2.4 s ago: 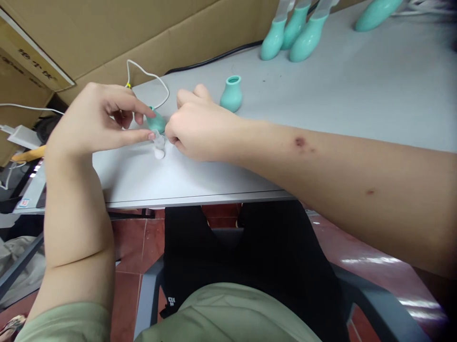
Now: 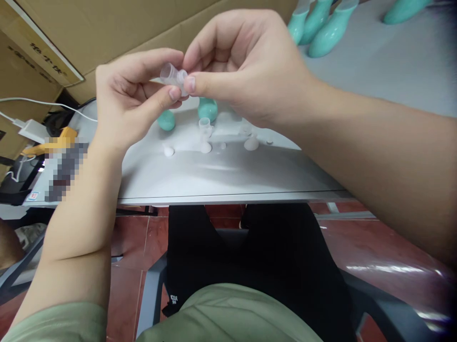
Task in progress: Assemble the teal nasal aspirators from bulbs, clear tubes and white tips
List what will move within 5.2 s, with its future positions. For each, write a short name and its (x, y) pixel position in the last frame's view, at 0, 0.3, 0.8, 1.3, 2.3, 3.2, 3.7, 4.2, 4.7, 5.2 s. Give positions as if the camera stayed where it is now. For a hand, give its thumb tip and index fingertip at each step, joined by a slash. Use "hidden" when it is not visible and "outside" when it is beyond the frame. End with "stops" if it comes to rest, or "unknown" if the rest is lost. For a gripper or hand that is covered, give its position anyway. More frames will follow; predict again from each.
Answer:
clear plastic tube: (174, 78) (178, 77) (185, 87) (185, 89) (186, 89) (184, 72) (196, 48) (194, 58) (188, 70) (188, 81)
teal bulb: (166, 120) (166, 120) (166, 120) (166, 120) (166, 120) (166, 120) (165, 115) (160, 95) (166, 101) (165, 102)
small translucent valve cap: (182, 76) (184, 71) hidden hidden hidden (182, 65) (204, 38) hidden hidden hidden
left hand: (173, 91)/(180, 61) (172, 20)/(175, 19) (180, 89)/(179, 66) (196, 88)/(190, 73) (186, 87)/(187, 74) (233, 58)/(208, 21) (181, 124)/(170, 112) (188, 102)/(182, 95) (197, 106)/(180, 107) (191, 106)/(173, 109)
right hand: (154, 92)/(189, 74) (173, 97)/(191, 83) (194, 93)/(182, 83) (198, 90)/(182, 88) (197, 85)/(181, 88) (196, 78)/(185, 74) (206, 66)/(203, 56) (188, 75)/(194, 45) (186, 80)/(186, 58) (195, 89)/(183, 79)

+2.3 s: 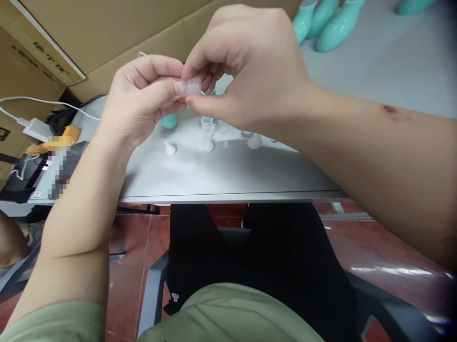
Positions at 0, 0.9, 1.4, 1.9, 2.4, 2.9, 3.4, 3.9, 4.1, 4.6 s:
clear plastic tube: (187, 87) (185, 70) (198, 44) (195, 55) (188, 68) (188, 79) (189, 89) (191, 96) (189, 94) (171, 72)
teal bulb: (169, 120) (169, 120) (166, 114) (161, 94) (167, 100) (166, 101) (167, 106) (170, 111) (169, 108) (152, 90)
small translucent valve cap: hidden (183, 63) (206, 34) hidden hidden hidden hidden hidden hidden hidden
left hand: (186, 85)/(188, 72) (235, 54)/(209, 16) (183, 123)/(171, 110) (189, 101)/(183, 94) (199, 104)/(182, 105) (192, 104)/(174, 108) (191, 108)/(173, 110) (193, 116)/(174, 114) (200, 115)/(178, 112) (189, 89)/(162, 100)
right hand: (198, 83)/(182, 86) (197, 76)/(186, 72) (208, 63)/(204, 53) (189, 73)/(195, 41) (187, 78)/(186, 55) (196, 87)/(183, 77) (196, 94)/(183, 95) (193, 108)/(183, 99) (192, 108)/(179, 99) (196, 90)/(171, 75)

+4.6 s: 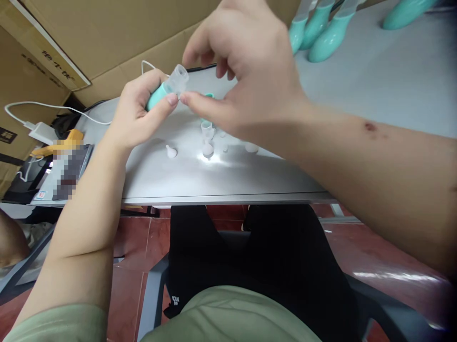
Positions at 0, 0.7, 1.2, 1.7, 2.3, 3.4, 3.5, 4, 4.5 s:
white cone tip: (171, 151) (174, 153) (195, 73) (193, 75) (192, 76) (194, 84) (194, 83) (192, 85) (155, 44)
clear plastic tube: (176, 81) (185, 90) (174, 77) (180, 83) (181, 83) (184, 88) (183, 88) (181, 89) (150, 63)
teal bulb: (159, 97) (164, 101) (156, 93) (157, 96) (157, 95) (159, 99) (160, 99) (159, 98) (142, 88)
left hand: (193, 96)/(167, 105) (179, 104)/(167, 102) (161, 107)/(159, 91) (167, 119)/(160, 86) (172, 115)/(169, 86) (174, 122)/(170, 89) (176, 126)/(169, 91) (177, 119)/(171, 90) (145, 86)/(145, 79)
right hand: (199, 97)/(175, 83) (183, 143)/(186, 157) (206, 66)/(196, 73) (204, 71)/(193, 69) (203, 72)/(194, 75) (202, 84)/(197, 80) (202, 84)/(196, 81) (198, 85)/(194, 82) (219, 49)/(200, 7)

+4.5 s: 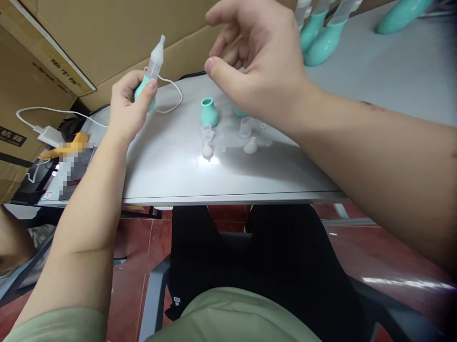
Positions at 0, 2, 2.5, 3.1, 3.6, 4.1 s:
white cone tip: (158, 52) (158, 81) stops
clear plastic tube: (153, 69) (162, 94) stops
teal bulb: (145, 93) (169, 101) stops
white cone tip: (207, 150) (204, 146) (204, 134) (203, 113) (206, 105) (207, 99)
tiny translucent insert: (224, 149) hidden (214, 127) (213, 110) (213, 101) (213, 96)
left hand: (148, 92)/(148, 84) (200, 149)/(206, 150) (203, 146)/(187, 141) (204, 129)/(192, 112) (204, 122)/(203, 98) (194, 121)/(202, 95)

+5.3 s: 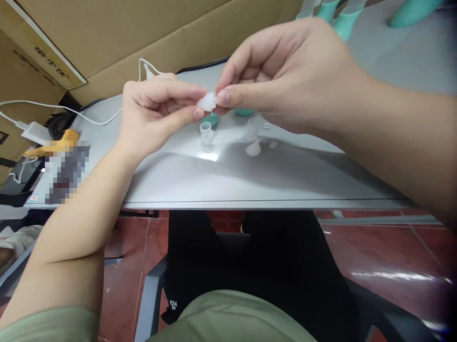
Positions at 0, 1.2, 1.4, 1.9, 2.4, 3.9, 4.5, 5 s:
white cone tip: (207, 102) (208, 102) (206, 104) (205, 138) (207, 151) stops
clear plastic tube: (206, 133) (206, 133) (206, 133) (206, 133) (206, 133) (202, 119) (202, 107) (204, 106)
small translucent valve cap: (221, 137) (221, 137) (221, 137) (221, 137) (220, 135) hidden (213, 96) (212, 101)
left hand: (211, 108)/(207, 98) (206, 110)/(210, 102) (202, 109)/(206, 102) (206, 137)/(207, 135) (210, 159)/(209, 155) (214, 126)/(199, 109) (210, 111)/(197, 91) (215, 112)/(201, 86)
right hand: (193, 113)/(220, 93) (201, 110)/(216, 99) (207, 107)/(214, 103) (219, 128)/(228, 120) (222, 130)/(221, 139) (226, 116)/(218, 119) (212, 102)/(210, 88) (215, 108)/(209, 101)

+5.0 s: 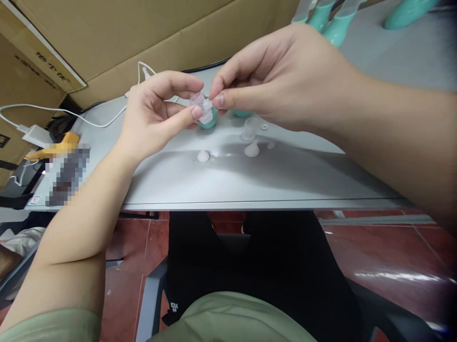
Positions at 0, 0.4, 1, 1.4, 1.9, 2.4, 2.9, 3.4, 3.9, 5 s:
clear plastic tube: (202, 108) (203, 108) (204, 108) (203, 100) (210, 95) (209, 104) (208, 104) (209, 105) (223, 65) (220, 68)
teal bulb: (209, 118) (209, 118) (209, 118) (209, 118) (209, 118) (209, 118) (209, 118) (209, 118) (209, 118) (200, 114)
small translucent valve cap: (208, 104) (209, 104) (209, 103) (207, 95) (208, 92) hidden hidden hidden (229, 56) hidden
left hand: (212, 114)/(199, 89) (210, 113)/(200, 88) (212, 114)/(201, 87) (202, 114)/(200, 80) (207, 95)/(202, 82) (212, 96)/(203, 96) (208, 90)/(199, 90) (218, 97)/(203, 89) (206, 102)/(194, 69) (207, 114)/(204, 106)
right hand: (213, 110)/(206, 103) (196, 111)/(205, 98) (195, 117)/(208, 100) (189, 115)/(209, 99) (203, 111)/(213, 98) (212, 106)/(210, 103) (215, 99)/(206, 104) (216, 109)/(210, 107) (233, 83)/(215, 71) (210, 86)/(224, 62)

